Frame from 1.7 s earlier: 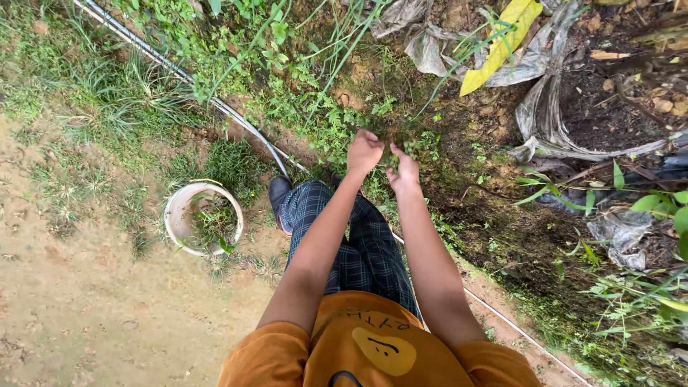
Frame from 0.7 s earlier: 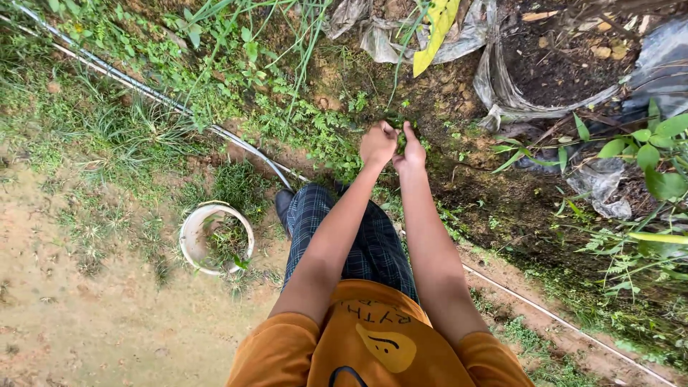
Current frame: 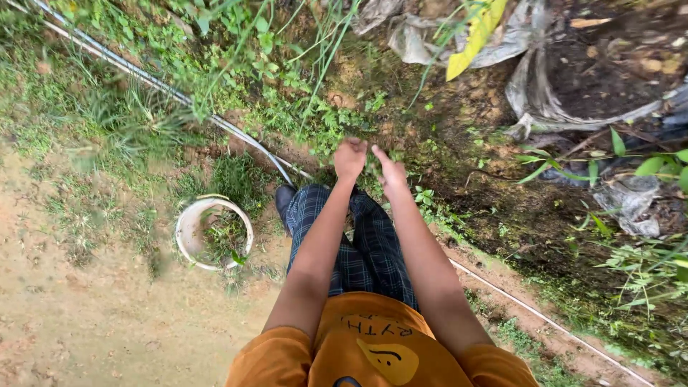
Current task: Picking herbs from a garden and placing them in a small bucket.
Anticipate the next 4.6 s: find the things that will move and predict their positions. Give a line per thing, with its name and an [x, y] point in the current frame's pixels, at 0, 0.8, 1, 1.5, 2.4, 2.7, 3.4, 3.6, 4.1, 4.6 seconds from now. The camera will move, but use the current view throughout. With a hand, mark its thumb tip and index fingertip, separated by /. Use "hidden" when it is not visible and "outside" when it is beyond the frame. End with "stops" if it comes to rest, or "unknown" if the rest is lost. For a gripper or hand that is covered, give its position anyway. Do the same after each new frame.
bunch of small green herbs: [380, 172] [375, 125] [376, 129] [380, 161] [391, 123] [397, 129] [361, 147] [359, 144] [349, 140] [347, 140]
left hand: [367, 141]/[359, 140] [368, 112]/[364, 114] [368, 117]/[365, 119] [365, 121]/[363, 117] [383, 103]/[385, 105] [376, 111]/[377, 108] [343, 135]/[365, 128] [336, 132]/[359, 121] [345, 130]/[343, 128] [347, 132]/[347, 130]
right hand: [376, 146]/[381, 153] [379, 114]/[385, 128] [379, 110]/[365, 116] [381, 138]/[378, 141] [391, 101]/[388, 107] [401, 110]/[399, 114] [359, 160]/[367, 137] [355, 164]/[365, 135] [383, 120]/[385, 115] [385, 107]/[382, 107]

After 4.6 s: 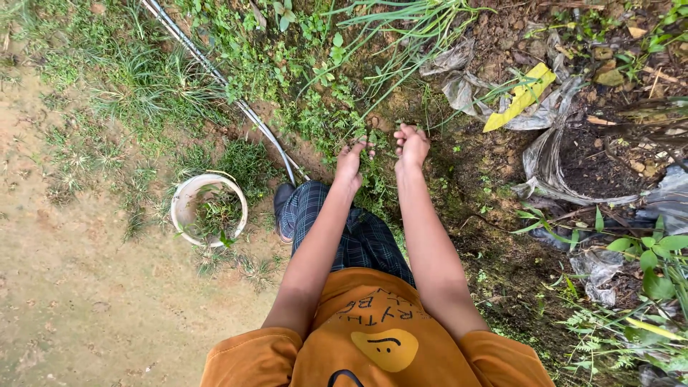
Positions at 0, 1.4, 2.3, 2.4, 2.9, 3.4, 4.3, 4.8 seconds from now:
bunch of small green herbs: [360, 148] [366, 134] [337, 177] [334, 180] [339, 174] [331, 173] [345, 152] [339, 150]
left hand: [363, 141]/[363, 140] [371, 123]/[370, 122] [339, 168]/[333, 164] [336, 171]/[333, 167] [345, 167]/[341, 163] [340, 165]/[338, 161] [352, 144]/[350, 146] [348, 148]/[336, 149]
right hand: [404, 127]/[400, 126] [425, 99]/[420, 97] [367, 171]/[365, 164] [380, 162]/[377, 155] [393, 141]/[390, 142] [402, 176]/[397, 176] [369, 147]/[368, 149] [353, 158]/[347, 151]

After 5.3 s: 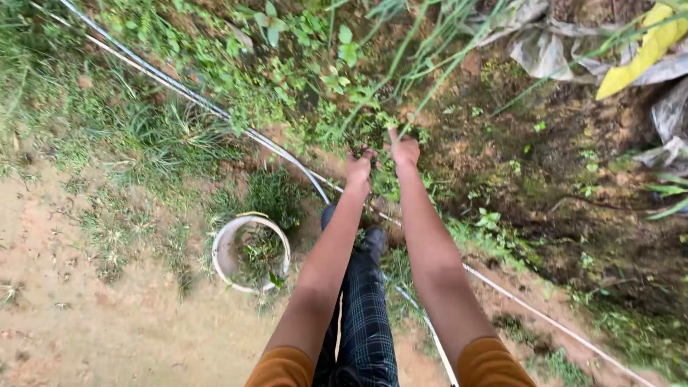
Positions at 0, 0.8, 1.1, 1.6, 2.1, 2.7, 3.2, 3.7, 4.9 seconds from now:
bunch of small green herbs: [363, 156] [352, 149] [358, 151] [358, 152] [358, 150] [361, 156] [368, 160] [374, 139] hidden
left hand: [370, 148]/[364, 144] [359, 144]/[354, 142] [363, 141]/[360, 144] [364, 141]/[361, 143] [367, 140]/[362, 139] [370, 146]/[360, 150] [372, 149]/[358, 151] [387, 131]/[380, 125] [436, 115]/[435, 108]
right hand: [389, 127]/[390, 138] [396, 117]/[392, 117] [382, 138]/[377, 139] [390, 134]/[385, 131] [394, 119]/[393, 122] [381, 151]/[384, 152] [377, 162]/[385, 162] [499, 115]/[499, 115] [533, 101]/[531, 98]

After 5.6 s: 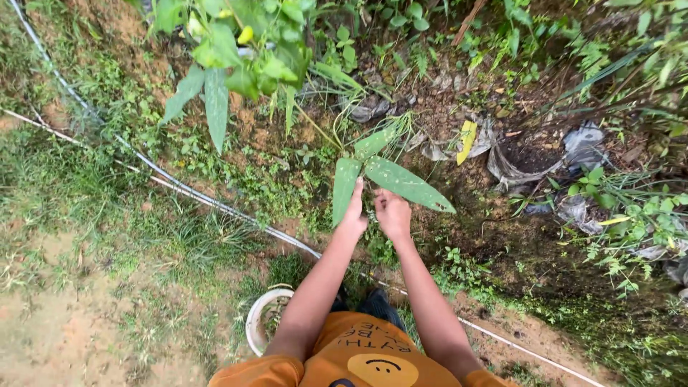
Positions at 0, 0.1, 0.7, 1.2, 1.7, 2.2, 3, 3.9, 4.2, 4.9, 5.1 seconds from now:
bunch of small green herbs: [364, 204] [361, 210] [337, 258] [319, 263] [311, 251] [313, 242] [313, 229] [312, 228] [327, 232] stops
left hand: [362, 180]/[369, 182] [362, 185]/[368, 186] [331, 245]/[328, 243] [319, 254]/[319, 254] [313, 241]/[311, 241] [315, 233]/[315, 233] [319, 223]/[315, 224] [321, 223]/[317, 222] [335, 226]/[320, 233] [336, 229]/[323, 230] [337, 230]/[330, 229]
right hand: [377, 200]/[377, 193] [368, 208]/[369, 201] [338, 255]/[335, 250] [331, 240]/[327, 234] [330, 192]/[326, 197] [337, 208]/[334, 206] [334, 200]/[332, 199] [339, 203]/[335, 203] [335, 233]/[333, 230] [356, 214]/[355, 218] [355, 215]/[355, 217]

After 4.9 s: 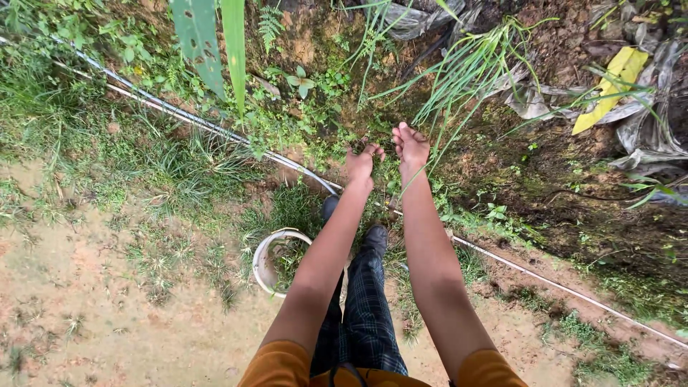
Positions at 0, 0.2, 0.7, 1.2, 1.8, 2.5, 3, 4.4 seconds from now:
bunch of small green herbs: [364, 149] [366, 149] [361, 154] [352, 162] [353, 161] [346, 160] [359, 157] [346, 156]
left hand: [372, 144]/[354, 143] [375, 144]/[363, 141] [374, 146]/[368, 146] [359, 154]/[353, 151] [360, 155]/[352, 154] [355, 154]/[349, 151] [362, 143]/[348, 148] [352, 145]/[349, 141]
right hand: [403, 122]/[401, 127] [401, 123]/[402, 127] [377, 158]/[378, 159] [388, 127]/[386, 133] [392, 125]/[391, 126] [395, 114]/[394, 113] [364, 156]/[362, 147] [375, 111]/[372, 116]

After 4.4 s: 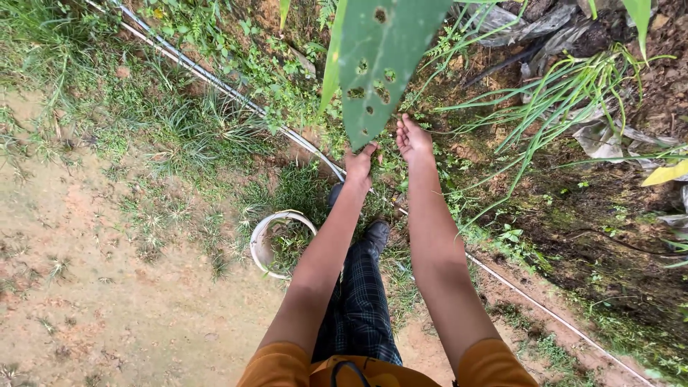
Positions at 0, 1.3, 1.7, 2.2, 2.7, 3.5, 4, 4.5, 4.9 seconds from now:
bunch of small green herbs: [365, 153] [359, 146] [359, 145] [365, 148] [366, 152] [362, 170] [363, 170] [357, 169] [355, 167]
left hand: [375, 144]/[372, 138] [370, 139]/[355, 138] [371, 138]/[361, 137] [374, 138]/[368, 137] [379, 144]/[357, 150] [371, 161]/[356, 161] [371, 160]/[353, 167] [363, 160]/[346, 168] [363, 158]/[348, 165]
right hand: [405, 114]/[401, 118] [414, 98]/[404, 97] [405, 119]/[399, 119] [432, 101]/[426, 101] [392, 150]/[391, 155] [412, 123]/[412, 125] [407, 128]/[404, 133] [393, 103]/[391, 111] [395, 123]/[389, 126]

